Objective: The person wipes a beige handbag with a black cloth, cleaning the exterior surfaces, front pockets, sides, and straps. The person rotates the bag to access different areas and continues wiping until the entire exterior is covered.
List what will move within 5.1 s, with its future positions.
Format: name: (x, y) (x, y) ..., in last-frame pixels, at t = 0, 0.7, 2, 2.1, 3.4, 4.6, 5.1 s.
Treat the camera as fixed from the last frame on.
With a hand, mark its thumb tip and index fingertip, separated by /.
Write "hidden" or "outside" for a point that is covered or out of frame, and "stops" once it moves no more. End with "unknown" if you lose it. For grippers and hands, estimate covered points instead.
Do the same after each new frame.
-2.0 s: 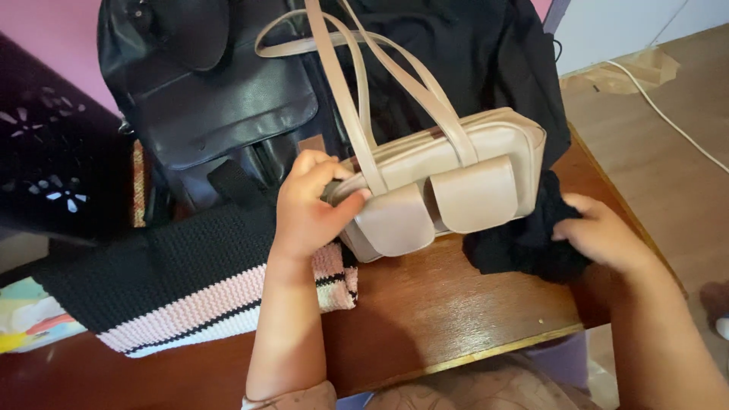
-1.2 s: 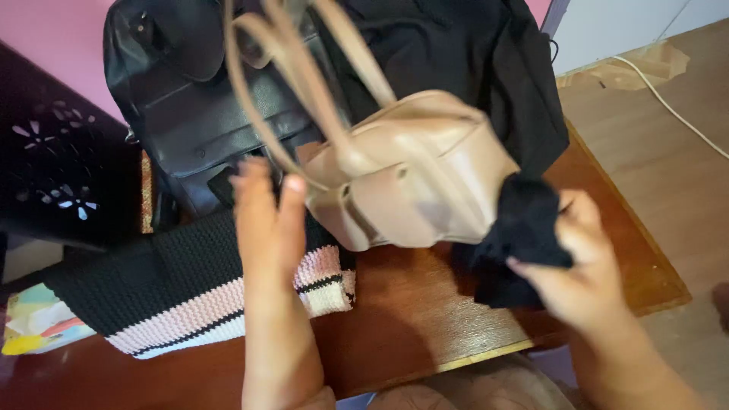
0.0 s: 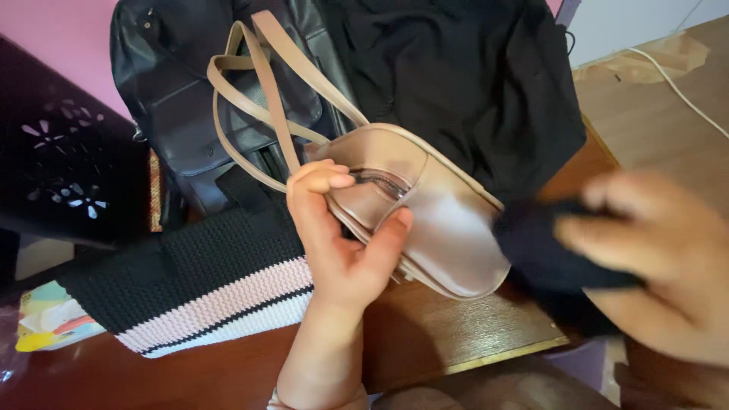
beige handbag: (408, 207) (395, 277) (430, 169) (439, 165) (440, 154) (440, 162) (440, 164)
black cloth: (547, 256) (526, 257) (518, 194) (471, 187) (483, 189) (487, 225) (447, 223)
left hand: (399, 214)/(344, 181) (353, 283)/(293, 237) (359, 177)/(355, 159) (368, 184)/(360, 166) (361, 186)/(357, 165) stops
right hand: (574, 284)/(540, 241) (533, 235)/(526, 196) (526, 159)/(550, 129) (426, 203)/(449, 177) (484, 169)/(499, 135) (498, 233)/(505, 196) (457, 221)/(461, 181)

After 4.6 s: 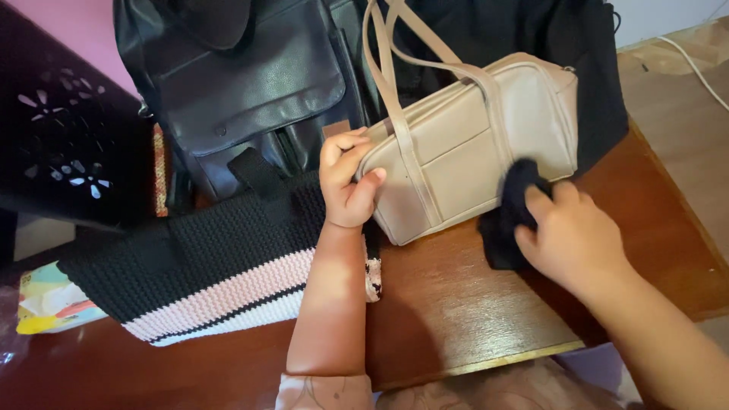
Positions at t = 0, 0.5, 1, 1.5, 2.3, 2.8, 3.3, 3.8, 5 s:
beige handbag: (467, 146) (466, 148) (468, 145) (468, 142) (465, 141) (467, 143) (487, 175) (475, 180) (472, 174)
black cloth: (510, 214) (468, 211) (447, 194) (443, 207) (544, 197) (528, 205) (556, 224) (587, 198) (590, 191)
left hand: (379, 171)/(376, 147) (382, 169)/(377, 150) (379, 168)/(376, 149) (350, 171)/(374, 153) (381, 165)/(374, 148) (377, 167)/(373, 148) (428, 205)/(400, 202) (431, 197)/(403, 222) (434, 210)/(402, 191)
right hand: (522, 223)/(531, 185) (478, 210)/(484, 168) (439, 200)/(440, 157) (428, 218)/(422, 177) (547, 186)/(563, 163) (531, 202)/(543, 191) (568, 217)/(573, 188) (590, 201)/(604, 166) (596, 191)/(596, 175)

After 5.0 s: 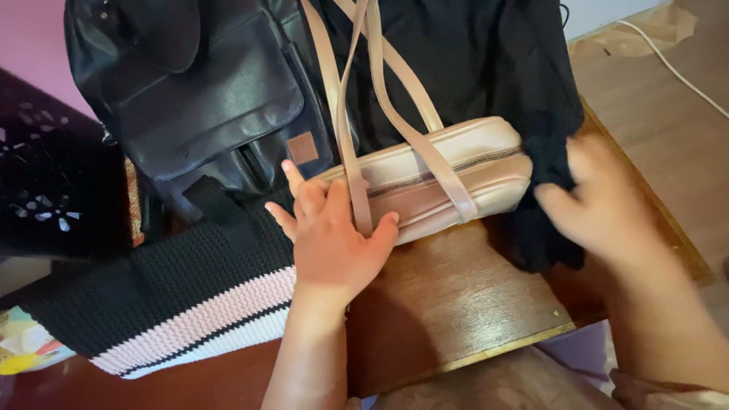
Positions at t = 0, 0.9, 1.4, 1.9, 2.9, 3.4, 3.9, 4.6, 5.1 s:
beige handbag: (424, 182) (416, 187) (411, 190) (417, 186) (421, 182) (425, 176) (416, 174) stops
black cloth: (544, 188) (510, 162) (477, 175) (529, 167) (545, 205) (560, 192) (550, 216) (530, 220) (509, 206)
left hand: (390, 220)/(358, 204) (388, 224)/(351, 198) (389, 226)/(349, 193) (387, 221)/(345, 186) (390, 218)/(351, 165) (382, 204)/(354, 156) (370, 194)/(350, 157) (366, 185)/(348, 155) (366, 201)/(359, 173)
right hand: (549, 187)/(549, 171) (542, 173)/(498, 158) (493, 172)/(447, 171) (559, 161)/(510, 145) (530, 211)/(527, 191) (548, 213)/(558, 188) (534, 250)/(532, 212) (498, 258)/(494, 221) (472, 226)/(475, 194)

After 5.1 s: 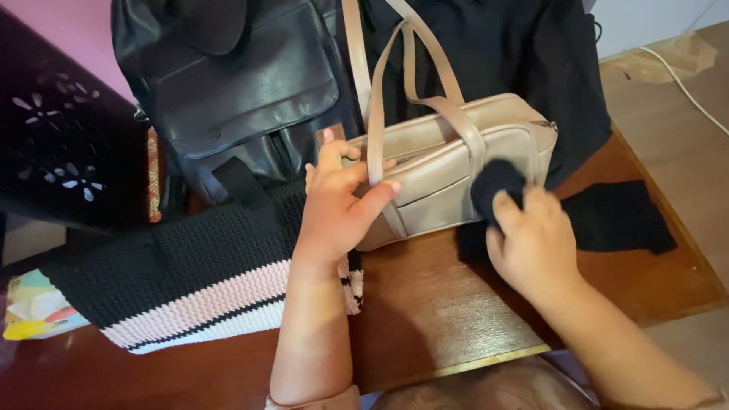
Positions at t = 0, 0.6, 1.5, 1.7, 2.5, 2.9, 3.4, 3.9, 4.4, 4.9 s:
black cloth: (535, 211) (503, 217) (512, 233) (500, 222) (504, 218) (552, 203) (502, 185) (525, 176) (520, 165) (506, 172)
left hand: (398, 192)/(393, 165) (380, 193)/(379, 159) (372, 191)/(374, 152) (371, 192)/(373, 151) (422, 211)/(409, 197) (409, 222)/(410, 207) (401, 234)/(413, 215) (425, 232)/(409, 198) (429, 233)/(418, 204) (435, 225)/(405, 191)
right hand: (495, 229)/(503, 197) (456, 229)/(456, 196) (453, 267)/(442, 248) (468, 235)/(465, 206) (501, 218)/(506, 196) (539, 203)/(595, 163) (463, 227)/(430, 209) (448, 205)/(430, 173) (430, 234)/(436, 210) (472, 210)/(471, 197)

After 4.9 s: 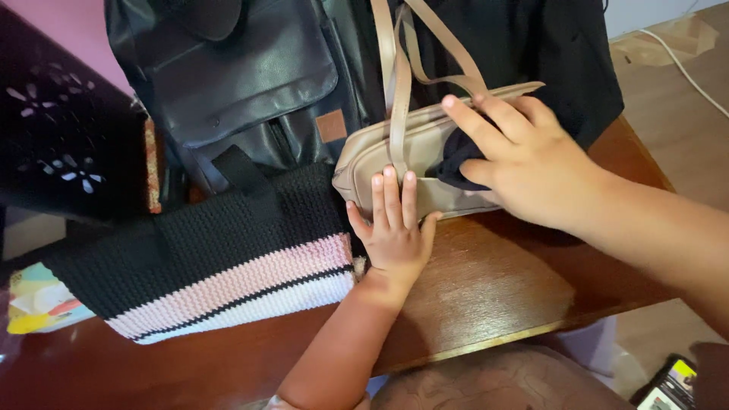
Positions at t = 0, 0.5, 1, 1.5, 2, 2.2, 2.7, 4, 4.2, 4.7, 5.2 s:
beige handbag: (439, 157) (455, 154) (466, 154) (461, 154) (459, 154) (458, 151) (458, 151) (457, 159) (453, 163) (459, 168) (466, 189)
black cloth: (513, 154) (533, 213) (525, 211) (535, 228) (542, 222) (558, 243) (559, 248) (555, 232) (569, 216) (542, 225) (544, 229)
left hand: (439, 209)/(408, 175) (443, 212)/(408, 173) (428, 213)/(410, 177) (438, 223)/(410, 174) (439, 222)/(410, 173) (441, 222)/(409, 173) (443, 221)/(410, 175) (436, 224)/(407, 176) (424, 222)/(382, 188) (336, 215)/(328, 191) (371, 248)/(392, 220)
right hand: (477, 193)/(476, 180) (498, 230)/(494, 230) (487, 237)/(477, 226) (516, 246)/(518, 223) (513, 234)/(521, 209) (554, 235)/(561, 222) (553, 249)/(552, 229) (576, 232)/(583, 217) (589, 208)/(597, 199) (552, 191)/(549, 159) (555, 189)/(551, 176)

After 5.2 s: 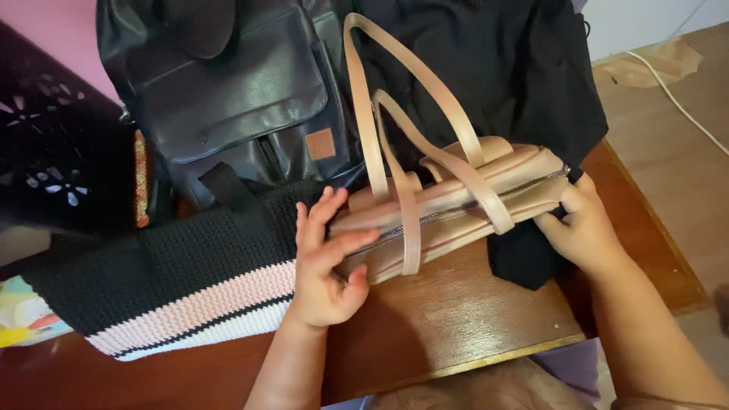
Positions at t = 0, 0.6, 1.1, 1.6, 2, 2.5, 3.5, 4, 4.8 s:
beige handbag: (450, 211) (441, 216) (430, 225) (423, 214) (436, 182) (433, 215) (440, 216) (450, 212) (449, 210)
black cloth: (530, 248) (579, 181) (558, 193) (560, 198) (448, 207) (520, 208) (491, 213) (522, 251) (538, 241)
left hand: (355, 270)/(376, 242) (360, 278)/(374, 221) (354, 276)/(364, 221) (367, 261)/(358, 209) (366, 274)/(352, 203) (368, 267)/(363, 211) (376, 276)/(367, 216) (371, 264)/(359, 212) (364, 270)/(356, 214)
right hand: (540, 209)/(536, 196) (552, 177)/(559, 152) (524, 254)/(525, 183) (552, 175)/(549, 163) (367, 266)/(355, 269) (529, 217)/(519, 211) (490, 225)/(475, 220) (536, 184)/(537, 178) (555, 197)/(564, 197)

